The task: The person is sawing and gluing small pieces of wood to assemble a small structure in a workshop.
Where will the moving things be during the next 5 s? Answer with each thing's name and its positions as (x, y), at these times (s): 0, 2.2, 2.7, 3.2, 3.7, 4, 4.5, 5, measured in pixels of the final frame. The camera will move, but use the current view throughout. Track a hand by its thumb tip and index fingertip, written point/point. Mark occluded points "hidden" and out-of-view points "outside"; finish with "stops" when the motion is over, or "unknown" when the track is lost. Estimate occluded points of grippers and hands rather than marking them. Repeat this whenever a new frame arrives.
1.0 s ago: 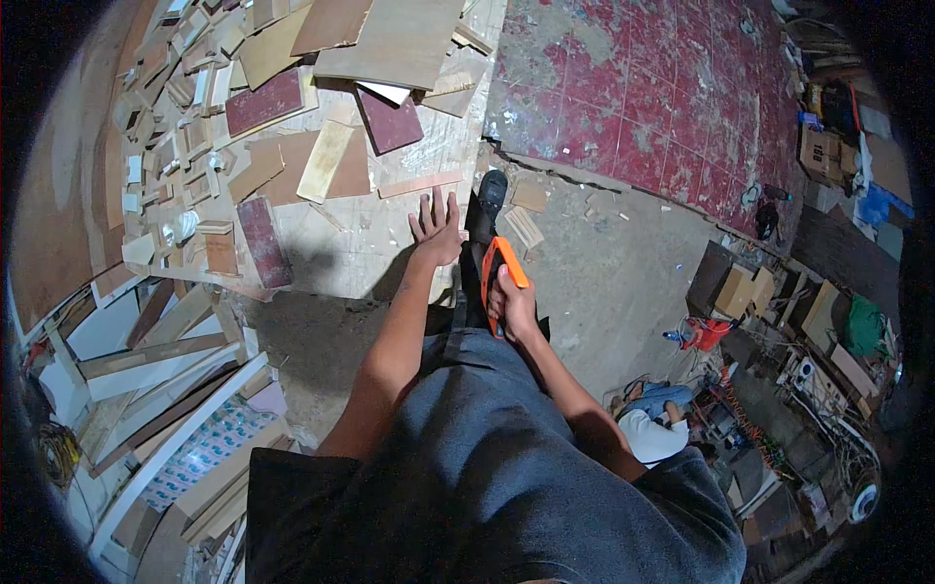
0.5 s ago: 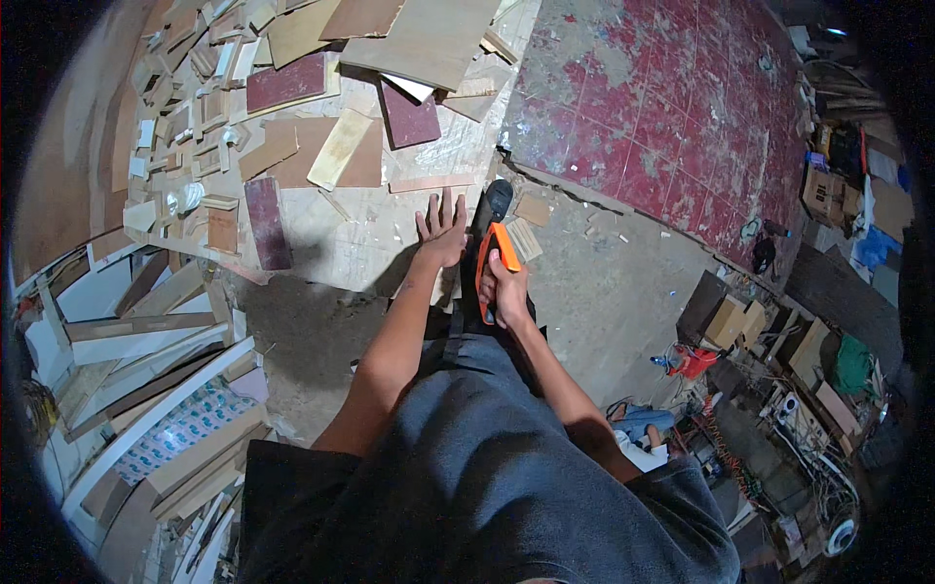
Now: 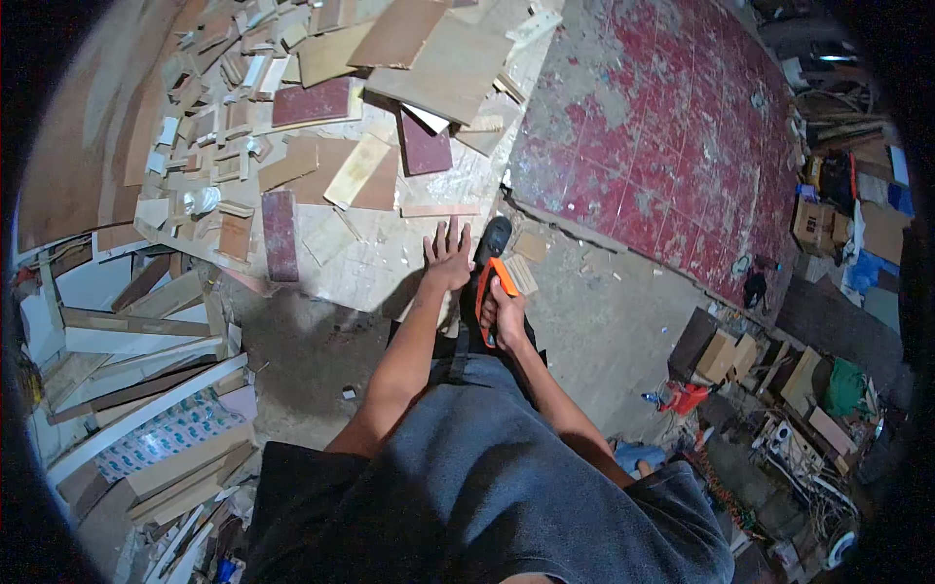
hand saw with orange handle: (489, 288) (528, 124) (502, 81) (473, 70) (473, 82) stops
small plywood strip: hidden (402, 352) (414, 336) (394, 345) (305, 318) (277, 322) (267, 298) (279, 284)
small wooden panel assembly: (330, 238) (330, 238) (330, 238) (330, 238) (330, 238) (333, 240) (300, 281) (295, 298)
left hand: (470, 268)/(465, 224) (402, 349)/(405, 352) (419, 334)/(424, 327) (392, 341)/(394, 332) (307, 319)/(305, 314) (275, 325)/(271, 315) (256, 299)/(265, 290) (276, 292)/(272, 278)
right hand: (496, 275)/(495, 295) (505, 197)/(509, 186) (471, 153)/(483, 140) (434, 139)/(445, 118) (379, 229)/(369, 188) (352, 248)/(326, 217) (320, 297)/(300, 246) (321, 328)/(295, 258)

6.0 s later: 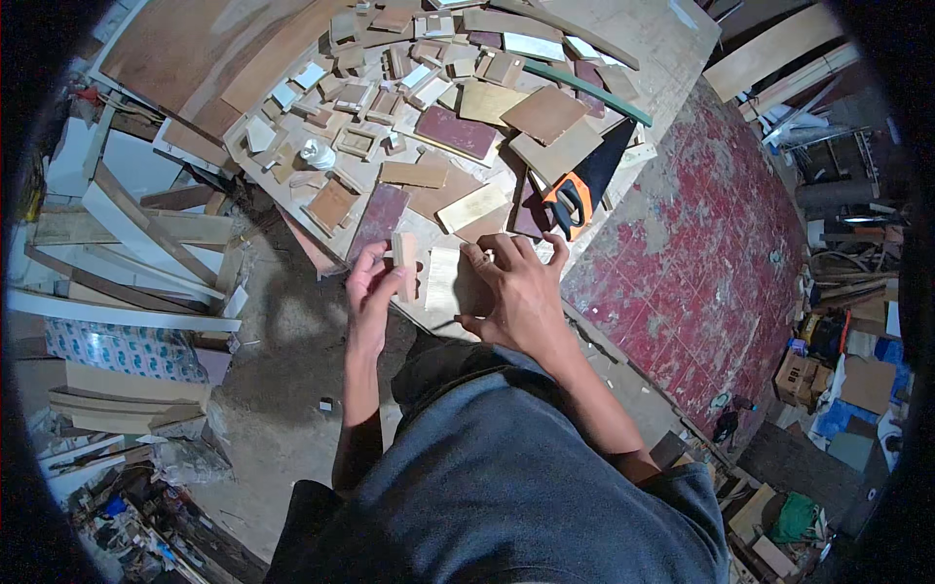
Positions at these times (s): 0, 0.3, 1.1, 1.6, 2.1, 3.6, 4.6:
hand saw with orange handle: (589, 181) (589, 181) (589, 181) (589, 181) (589, 181) (605, 174) (580, 353)
small wooden panel assembly: (456, 283) (467, 280) (481, 273) (520, 255) (525, 269) (448, 300) (500, 311)
left hand: (400, 269)/(401, 245) (395, 280)/(406, 264) (427, 272)/(424, 270) (420, 282)/(422, 287) (429, 278)/(428, 276) (436, 286)/(447, 270) (502, 304)/(504, 307)
right hand: (475, 319)/(473, 249) (482, 322)/(485, 243) (474, 316)/(503, 240) (502, 287)/(544, 222) (509, 275)/(545, 256) (568, 199)/(581, 196) (558, 364)/(564, 371)

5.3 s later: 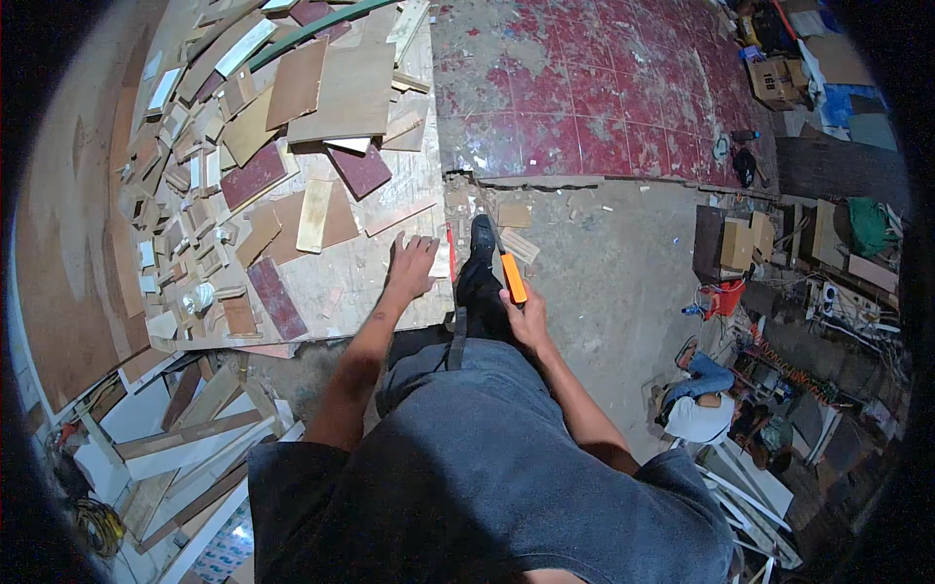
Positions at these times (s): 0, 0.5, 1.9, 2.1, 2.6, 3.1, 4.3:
hand saw with orange handle: (507, 263) (490, 272) (468, 255) (466, 256) (474, 254) (471, 279) (471, 271)
right hand: (502, 291)/(511, 283) (494, 279)/(491, 291) (474, 250)/(477, 267) (464, 246)/(466, 259) (480, 250)/(481, 263) (465, 264)/(465, 273) (463, 256)/(465, 270)

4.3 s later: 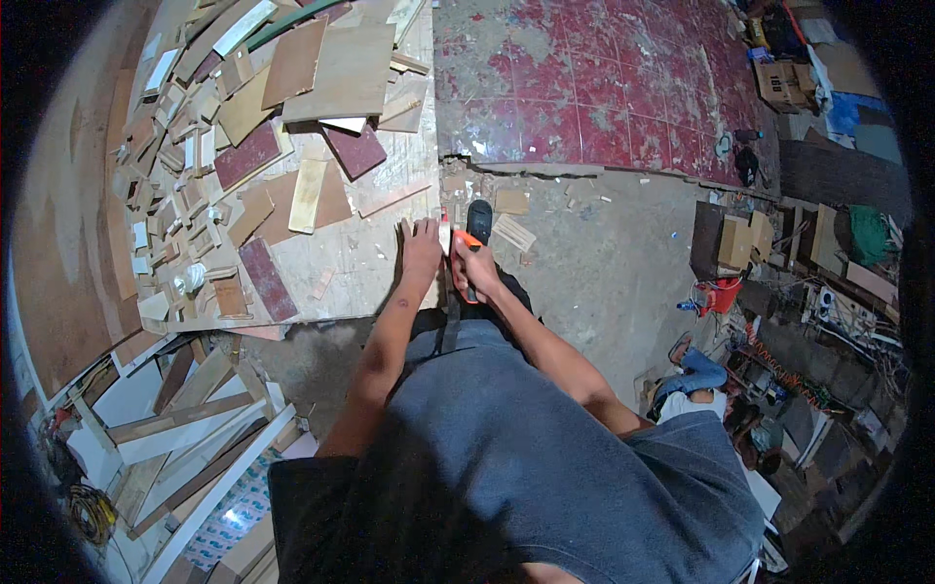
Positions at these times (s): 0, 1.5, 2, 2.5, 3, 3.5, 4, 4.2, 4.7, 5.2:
hand saw with orange handle: (463, 255) (474, 250) (469, 257) (463, 251) (500, 226) (426, 90) (372, 97) stops
small wooden panel assembly: (425, 241) (425, 244) (427, 243) (430, 240) (426, 247) (366, 247) (347, 274) (352, 276) (360, 279) (358, 268)
left hand: (437, 251)/(435, 219) (434, 244)/(435, 218) (435, 243)/(435, 220) (438, 244)/(439, 220) (431, 260)/(430, 230) (369, 238)/(369, 244) (325, 265)/(347, 258) (334, 279)/(351, 267) (358, 290)/(357, 288) (351, 289)/(351, 283)
right hand: (457, 241)/(459, 255) (480, 236)/(475, 255) (467, 245)/(467, 261) (458, 237)/(460, 254) (501, 234)/(506, 252) (431, 146)/(449, 139) (398, 165)/(394, 138) (390, 172)/(385, 145) (359, 279)/(330, 229) (375, 297)/(342, 245)

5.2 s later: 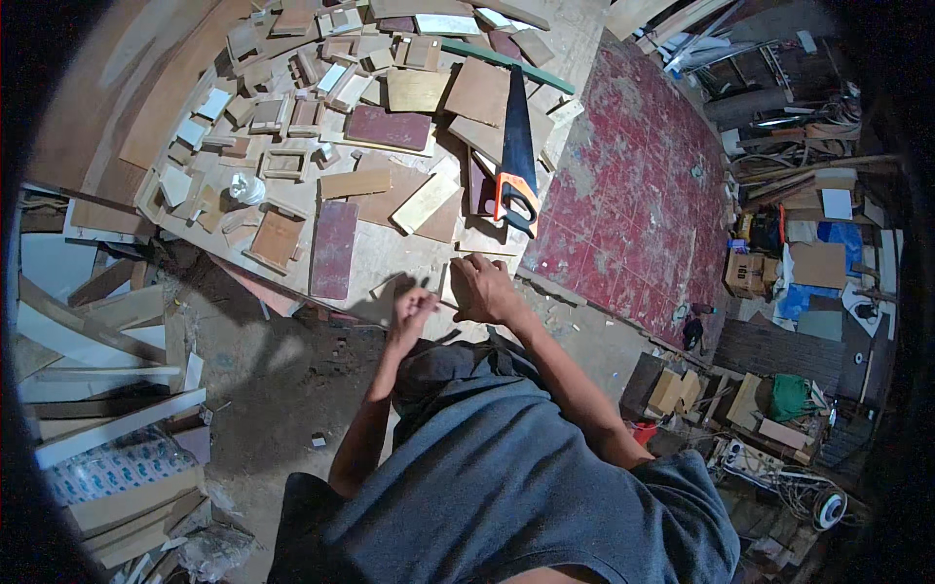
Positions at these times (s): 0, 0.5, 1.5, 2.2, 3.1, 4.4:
small plywood strip: (384, 286) (398, 269) (477, 285) (507, 282) (543, 280) (554, 272)
small wooden panel assembly: (459, 286) (465, 269) (513, 301) (546, 301) (571, 312) (583, 319)
left hand: (436, 301)/(429, 296) (396, 290)/(393, 275) (471, 299)/(467, 289) (495, 275)/(497, 271) (534, 289)/(526, 266) (560, 309)/(550, 253)
right hand: (458, 318)/(456, 259) (467, 305)/(468, 241) (517, 329)/(520, 261) (555, 347)/(554, 264) (574, 334)/(545, 274) (584, 343)/(549, 271)

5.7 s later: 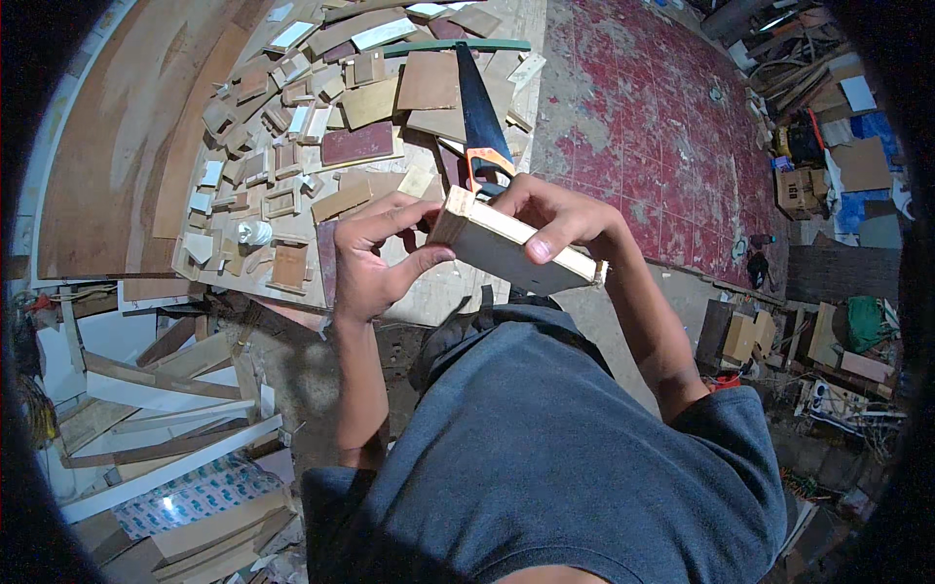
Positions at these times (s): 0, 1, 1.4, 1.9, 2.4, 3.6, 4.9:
small plywood strip: (450, 216) (456, 232) (434, 230) (427, 239) (425, 232) (367, 332) (348, 372)
small wooden panel assembly: (526, 251) (525, 267) (498, 267) (472, 251) (466, 242) (427, 274) (427, 274)
left hand: (454, 254)/(445, 207) (449, 254)/(456, 207) (450, 268)/(446, 192) (423, 315)/(421, 213) (427, 295)/(417, 208) (368, 341)/(366, 327) (342, 383)/(348, 369)
right hand: (523, 258)/(484, 248) (501, 280)/(460, 247) (484, 295)/(459, 221) (489, 307)/(470, 189) (481, 290)/(458, 187) (378, 259)/(372, 230) (246, 216)/(249, 211)

